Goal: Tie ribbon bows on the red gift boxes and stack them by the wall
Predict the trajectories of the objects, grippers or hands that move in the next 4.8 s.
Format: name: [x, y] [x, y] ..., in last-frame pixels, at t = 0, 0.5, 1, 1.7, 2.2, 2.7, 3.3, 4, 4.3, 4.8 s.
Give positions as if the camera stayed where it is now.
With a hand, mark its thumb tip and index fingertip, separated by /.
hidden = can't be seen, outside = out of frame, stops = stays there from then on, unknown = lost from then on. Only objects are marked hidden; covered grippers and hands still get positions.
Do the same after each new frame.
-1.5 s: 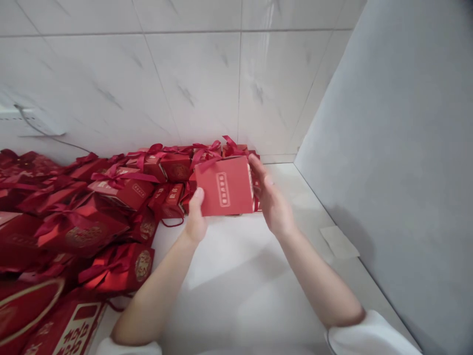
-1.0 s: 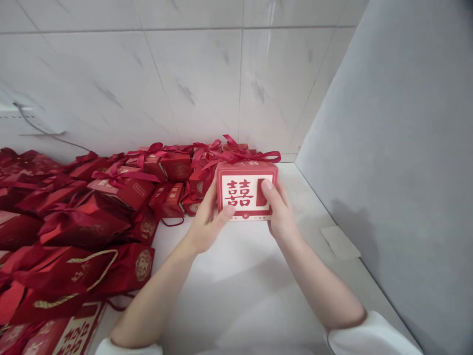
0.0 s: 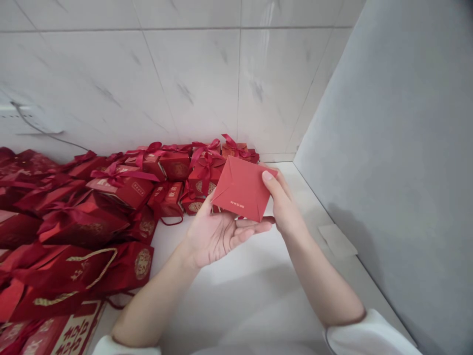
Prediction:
red double-happiness gift box with long ribbon bow: [244, 188] [254, 182] [236, 184] [237, 209] [250, 202] [259, 175] [229, 189] [238, 220] [236, 225] [235, 223]
left hand: [222, 188]/[261, 204] [229, 195]/[247, 190] [210, 190]/[213, 170] [230, 225]/[224, 178] [229, 220]/[212, 166] [216, 197]/[213, 179] [228, 216]/[209, 173] [231, 234]/[234, 193] [234, 239]/[242, 203] [229, 244]/[236, 196]
right hand: [264, 171]/[256, 169] [276, 184]/[276, 145] [254, 199]/[241, 177] [255, 235]/[247, 171] [267, 232]/[272, 166] [262, 209]/[286, 147] [256, 210]/[246, 190] [249, 209]/[240, 210] [249, 228]/[250, 233] [252, 218]/[234, 212]

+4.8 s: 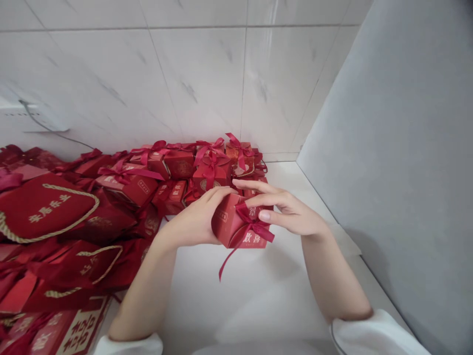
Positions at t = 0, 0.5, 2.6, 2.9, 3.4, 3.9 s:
red double-happiness gift box with long ribbon bow: [241, 221] [250, 227] [235, 214] [231, 217] [217, 265] [239, 297]
left hand: [234, 242]/[241, 194] [237, 244]/[243, 192] [224, 252]/[213, 172] [214, 245]/[218, 186] [185, 248]/[184, 208] [181, 306]/[186, 261]
right hand: [259, 216]/[240, 209] [268, 197]/[256, 200] [265, 249]/[262, 162] [257, 241]/[245, 186] [247, 278]/[221, 238] [276, 308]/[240, 263]

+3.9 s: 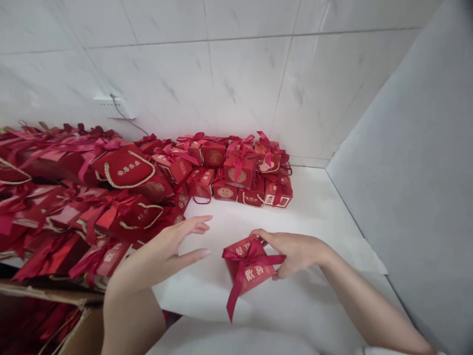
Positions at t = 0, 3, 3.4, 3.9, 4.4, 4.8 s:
red double-happiness gift box with long ribbon bow: [249, 264] [252, 248] stops
red gift box with gold emblem and gold rope handle: hidden [260, 193] [277, 175] [280, 172] stops
plain red box with gold lettering: hidden hidden [118, 228] [128, 232] [137, 236] [161, 235]
small dark red gift box with red cord handle: hidden [215, 220] [215, 220] [215, 220] [215, 220] [231, 222]
right hand: [281, 283]/[253, 241] [272, 212]/[260, 165] [285, 181]/[276, 160] [240, 176]/[235, 162] [256, 183]/[248, 172] [229, 248]/[218, 206]

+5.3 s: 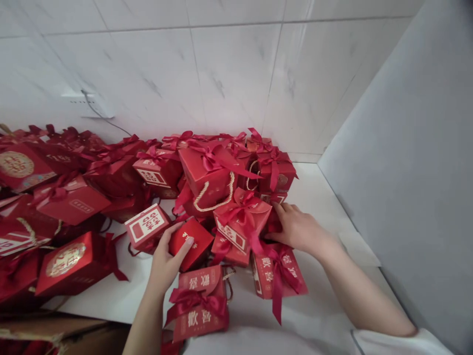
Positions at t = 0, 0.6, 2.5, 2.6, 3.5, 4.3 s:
red gift box with gold emblem and gold rope handle: [276, 172] [276, 172] [276, 172] [276, 172] [259, 162] [264, 116]
large red gift box with gold emblem and rope handle: [207, 175] [220, 172] [299, 113] [291, 123] [290, 132] [290, 132]
small dark red gift box with red cord handle: [273, 223] [295, 211] stops
left hand: [192, 237]/[184, 224] [203, 207]/[191, 165] [248, 116]/[243, 96] [238, 127]/[236, 109] [227, 166]/[227, 144] [223, 166]/[215, 143]
right hand: [268, 233]/[270, 202] [240, 193]/[259, 135] [293, 124]/[324, 96] [286, 131]/[307, 108] [261, 172]/[262, 155] [265, 122]/[280, 98]

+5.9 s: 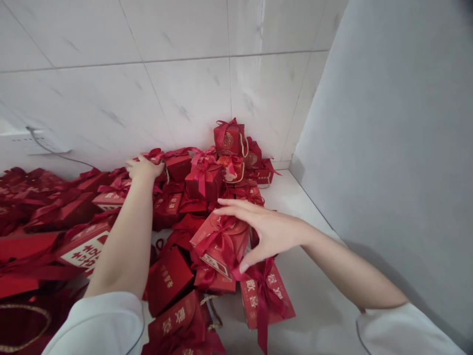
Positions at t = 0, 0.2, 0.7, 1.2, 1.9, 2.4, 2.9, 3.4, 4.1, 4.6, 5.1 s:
light red gift box with ribbon bow: [220, 243] [220, 243] [248, 190] stops
small red double-happiness gift box with bow: [215, 279] [215, 279] [215, 279] [215, 279] [211, 268] [186, 181] [196, 158] stops
plain red box with gold lettering: [169, 280] [169, 280] [169, 280] [169, 280] [169, 280] [168, 282] [163, 274] [146, 147] [153, 155] stops
small dark red gift box with bow: [186, 232] [186, 232] [186, 232] [195, 235] [167, 191] stops
large red double-happiness gift box with bow: [89, 245] [89, 245] [89, 245] [89, 245] [89, 245] [89, 245] [89, 245] [89, 245] [98, 250] [106, 266] [103, 277]
left hand: [167, 161]/[141, 157] [182, 166]/[166, 157] [196, 230]/[188, 209] [201, 238]/[187, 215] [172, 175]/[156, 172] [169, 280]/[163, 256] [158, 288]/[158, 248] [155, 151]/[129, 140] [126, 232]/[89, 228] [127, 280]/[78, 279] [141, 276]/[64, 289]
right hand: [242, 266]/[217, 210] [246, 263]/[212, 220] [251, 203]/[248, 173] [241, 229]/[234, 203] [226, 295]/[206, 243] [197, 188]/[193, 156] [201, 178]/[206, 146] [258, 211]/[252, 185] [266, 220]/[258, 205] [258, 221]/[251, 209] [256, 220]/[250, 209]

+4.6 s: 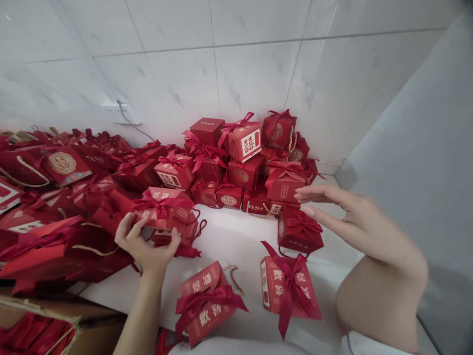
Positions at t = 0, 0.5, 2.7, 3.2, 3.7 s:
large red double-happiness gift box with bow: [166, 212] [163, 220] [107, 147] [152, 99] [172, 114]
left hand: [174, 229]/[145, 216] [183, 230]/[137, 220] [151, 174]/[70, 159] [173, 109]/[149, 108] [176, 119]/[159, 125]
right hand: [308, 209]/[299, 197] [303, 209]/[295, 197] [308, 208]/[300, 197] [311, 200]/[304, 189] [313, 200]/[306, 189]

